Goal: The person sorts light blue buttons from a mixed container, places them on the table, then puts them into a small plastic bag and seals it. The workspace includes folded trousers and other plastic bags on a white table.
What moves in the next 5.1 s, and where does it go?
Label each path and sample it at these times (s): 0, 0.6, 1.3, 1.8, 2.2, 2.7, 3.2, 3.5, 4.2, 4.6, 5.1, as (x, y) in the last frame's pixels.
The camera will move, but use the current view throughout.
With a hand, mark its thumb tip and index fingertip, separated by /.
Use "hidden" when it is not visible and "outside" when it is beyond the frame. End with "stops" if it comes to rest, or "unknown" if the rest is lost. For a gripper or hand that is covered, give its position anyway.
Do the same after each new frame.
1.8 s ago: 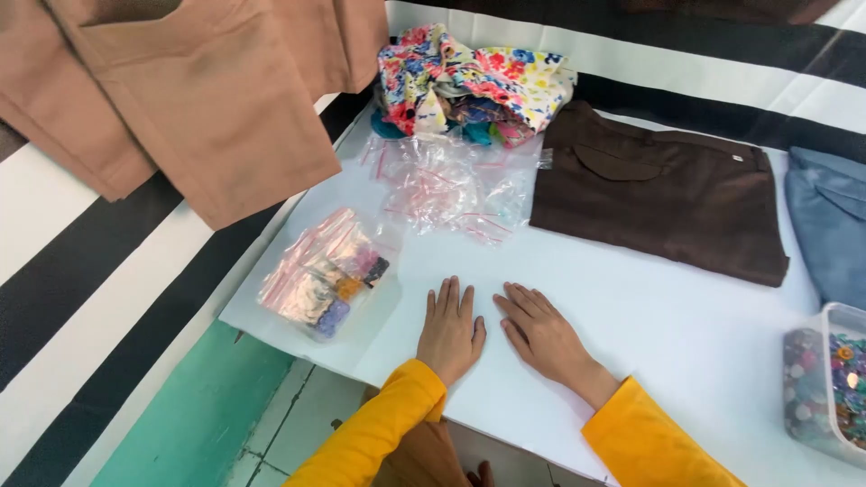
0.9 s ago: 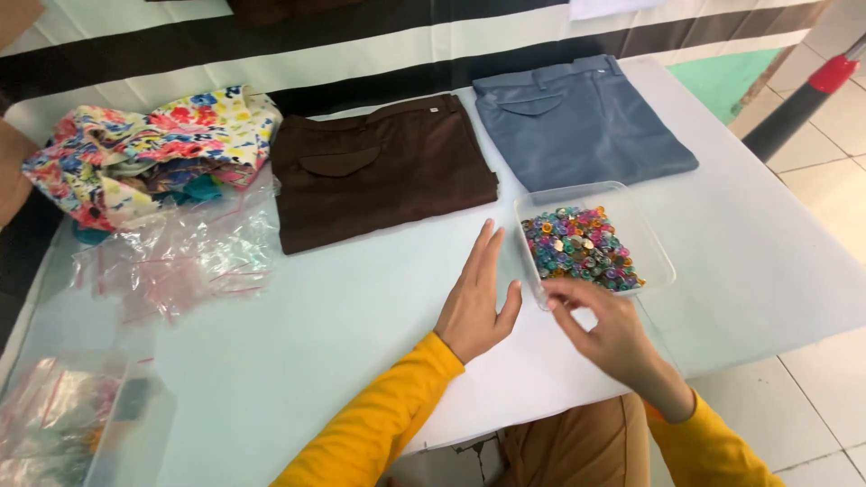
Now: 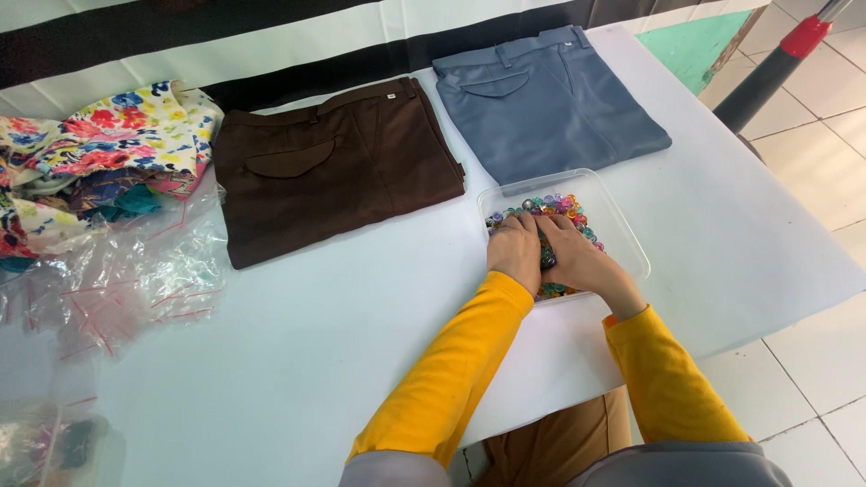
left hand: (523, 254)/(522, 214) (535, 259)/(528, 243) (531, 226)/(528, 198) (553, 269)/(542, 213) (525, 254)/(524, 219) (522, 243)/(525, 239) (539, 244)/(534, 239) (540, 240)/(535, 239) (535, 237)/(534, 222) (546, 243)/(542, 219) (554, 254)/(549, 233)
right hand: (528, 282)/(526, 220) (555, 259)/(550, 213) (564, 231)/(562, 209) (567, 229)/(550, 203) (541, 281)/(527, 213) (559, 254)/(545, 223) (567, 236)/(555, 221) (565, 244)/(553, 220) (573, 229)/(567, 207) stops

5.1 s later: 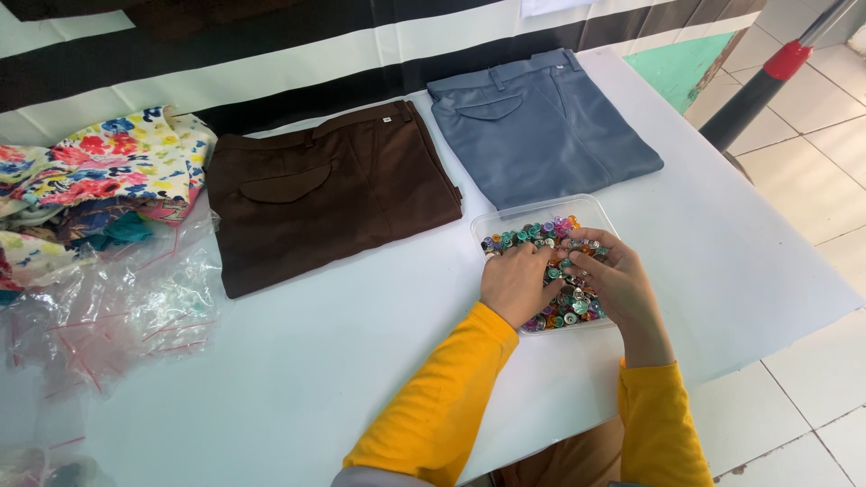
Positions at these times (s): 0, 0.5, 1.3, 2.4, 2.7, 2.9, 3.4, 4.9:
light blue button: hidden hidden (549, 246) (414, 283) (407, 286) (407, 288) (405, 296) (406, 299)
light blue button: hidden hidden (586, 231) (428, 319) (434, 291) stops
left hand: (555, 281)/(550, 259) (558, 263)/(555, 252) (548, 259)/(544, 247) (416, 291)/(416, 278) (411, 293)/(407, 284) (412, 296)/(409, 286) (411, 303)/(408, 293) (525, 260)/(525, 236)
right hand: (569, 261)/(569, 236) (578, 253)/(569, 235) (593, 240)/(574, 209) (430, 327)/(423, 319) (437, 297)/(430, 289) (439, 294)/(429, 280) (438, 295)/(429, 282) (526, 275)/(531, 234)

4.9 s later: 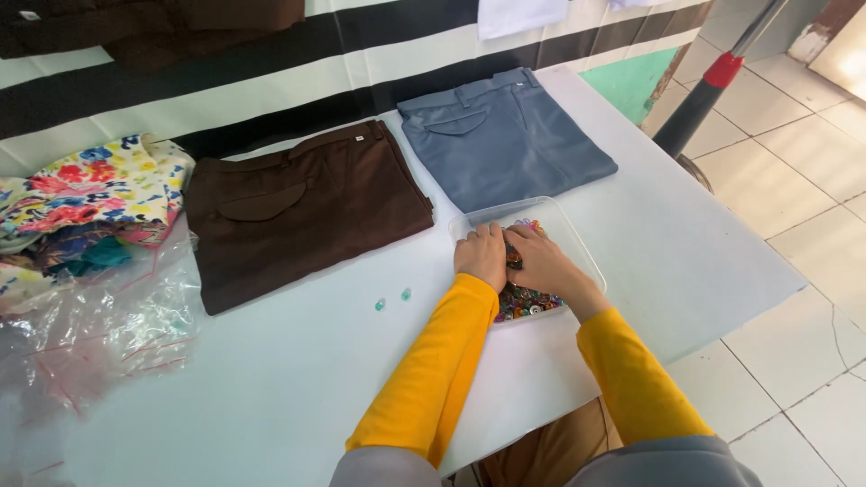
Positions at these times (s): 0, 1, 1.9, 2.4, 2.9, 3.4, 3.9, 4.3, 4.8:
light blue button: hidden hidden hidden hidden hidden (510, 252) (494, 250) (419, 277) (333, 313)
light blue button: hidden hidden hidden hidden hidden (520, 240) (520, 235) (466, 249) (362, 315)
left hand: (494, 262)/(493, 240) (501, 233)/(502, 237) (510, 244)/(504, 242) (518, 266)/(517, 254) (511, 263)/(507, 253) (515, 253)/(523, 233) (518, 237)/(518, 231) (433, 274)/(432, 264) (343, 322)/(339, 311)
right hand: (496, 276)/(499, 238) (540, 240)/(527, 240) (544, 248)/(526, 223) (521, 263)/(521, 247) (513, 269)/(518, 254) (520, 245)/(523, 234) (524, 237)/(519, 228) (469, 263)/(465, 242) (360, 317)/(358, 312)

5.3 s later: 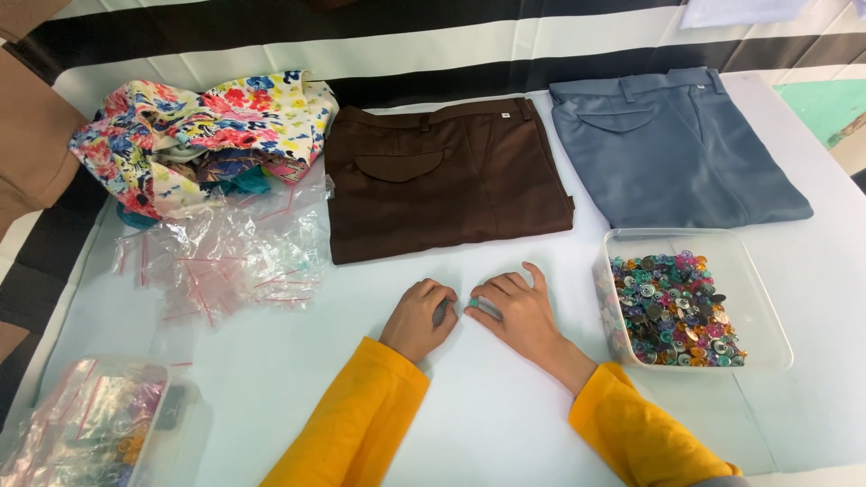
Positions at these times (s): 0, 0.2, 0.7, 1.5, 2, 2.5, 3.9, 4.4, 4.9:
left hand: (452, 308)/(453, 304) (449, 306)/(451, 302) (463, 319)/(456, 297) (468, 312)/(465, 295) (501, 333)/(507, 318) (649, 320)/(659, 261) (658, 286)/(664, 275) (670, 283)/(678, 265) (681, 272)/(671, 270)
right hand: (471, 306)/(476, 298) (467, 310)/(474, 299) (496, 311)/(492, 294) (499, 304)/(492, 287) (518, 371)/(512, 349) (683, 300)/(686, 255) (700, 302)/(683, 269) (709, 293)/(689, 269) (711, 282)/(703, 273)

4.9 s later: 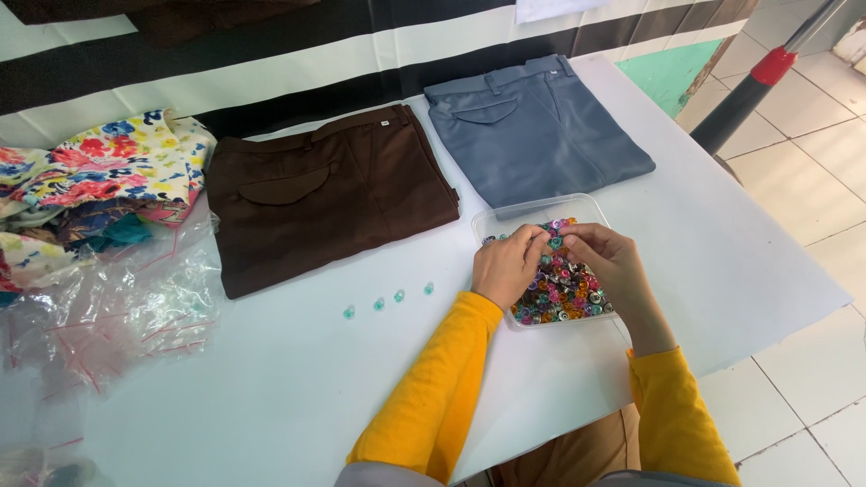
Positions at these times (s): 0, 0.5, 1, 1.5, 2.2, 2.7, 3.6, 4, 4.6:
light blue button: hidden (528, 232) (427, 315) (409, 317) stops
light blue button: (556, 242) (561, 234) (443, 325) (439, 308) stops
left hand: (543, 237)/(539, 237) (529, 234)/(521, 230) (428, 321)/(429, 308) (412, 324)/(408, 315) (411, 326)/(404, 306) (509, 319)/(518, 298) (516, 271)/(521, 254) (521, 267)/(527, 245) (540, 261)/(542, 239)
right hand: (566, 240)/(561, 233) (560, 241)/(559, 229) (442, 336)/(433, 330) (434, 314)/(430, 309) (437, 326)/(428, 312) (542, 302)/(530, 285) (546, 277)/(529, 239) (555, 262)/(537, 231) (558, 255)/(551, 222)

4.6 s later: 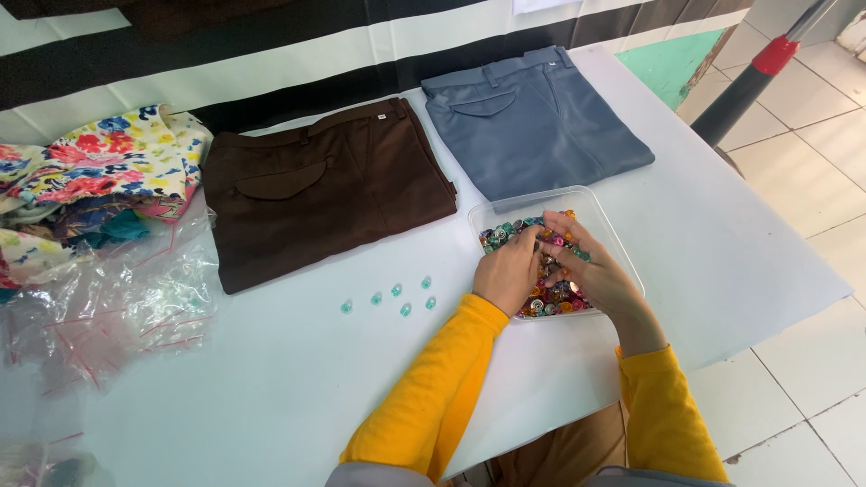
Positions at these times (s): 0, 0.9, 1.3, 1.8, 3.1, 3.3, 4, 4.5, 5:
light blue button: hidden hidden hidden hidden (417, 313) (371, 328) (356, 327) stops
light blue button: hidden hidden hidden hidden (457, 300) (409, 322) (379, 319) stops
left hand: (537, 253)/(539, 231) (519, 274)/(522, 269) (532, 266)/(529, 254) (520, 270)/(524, 261) (421, 318)/(421, 308) (371, 335)/(370, 325) (359, 334)/(353, 325) stops
right hand: (555, 247)/(548, 214) (560, 257)/(547, 230) (553, 237)/(545, 243) (538, 260)/(538, 246) (463, 308)/(452, 294) (412, 325)/(402, 318) (381, 319)/(376, 317) stops

